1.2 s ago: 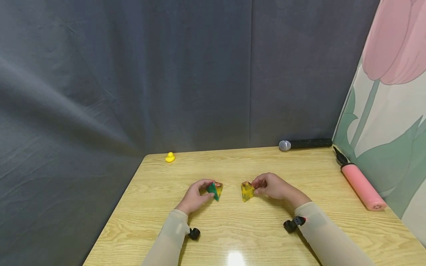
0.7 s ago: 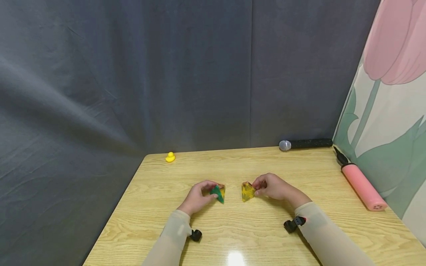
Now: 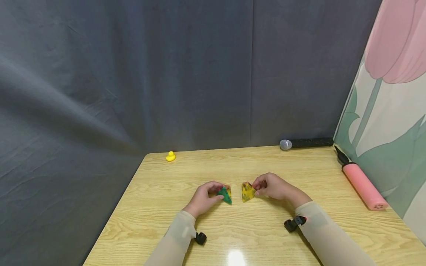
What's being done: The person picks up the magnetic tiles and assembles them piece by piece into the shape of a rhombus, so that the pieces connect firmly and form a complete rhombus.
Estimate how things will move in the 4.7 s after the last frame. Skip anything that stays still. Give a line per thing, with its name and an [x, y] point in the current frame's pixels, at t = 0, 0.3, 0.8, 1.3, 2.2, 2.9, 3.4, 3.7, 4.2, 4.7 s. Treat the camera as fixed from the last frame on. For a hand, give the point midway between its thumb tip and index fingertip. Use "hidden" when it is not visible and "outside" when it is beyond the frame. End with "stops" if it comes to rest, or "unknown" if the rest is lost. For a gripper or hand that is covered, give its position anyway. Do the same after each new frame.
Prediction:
green-faced magnetic tile pyramid: [226, 194] [227, 193] [230, 196] [233, 196] [233, 196] [233, 197] [234, 195] stops

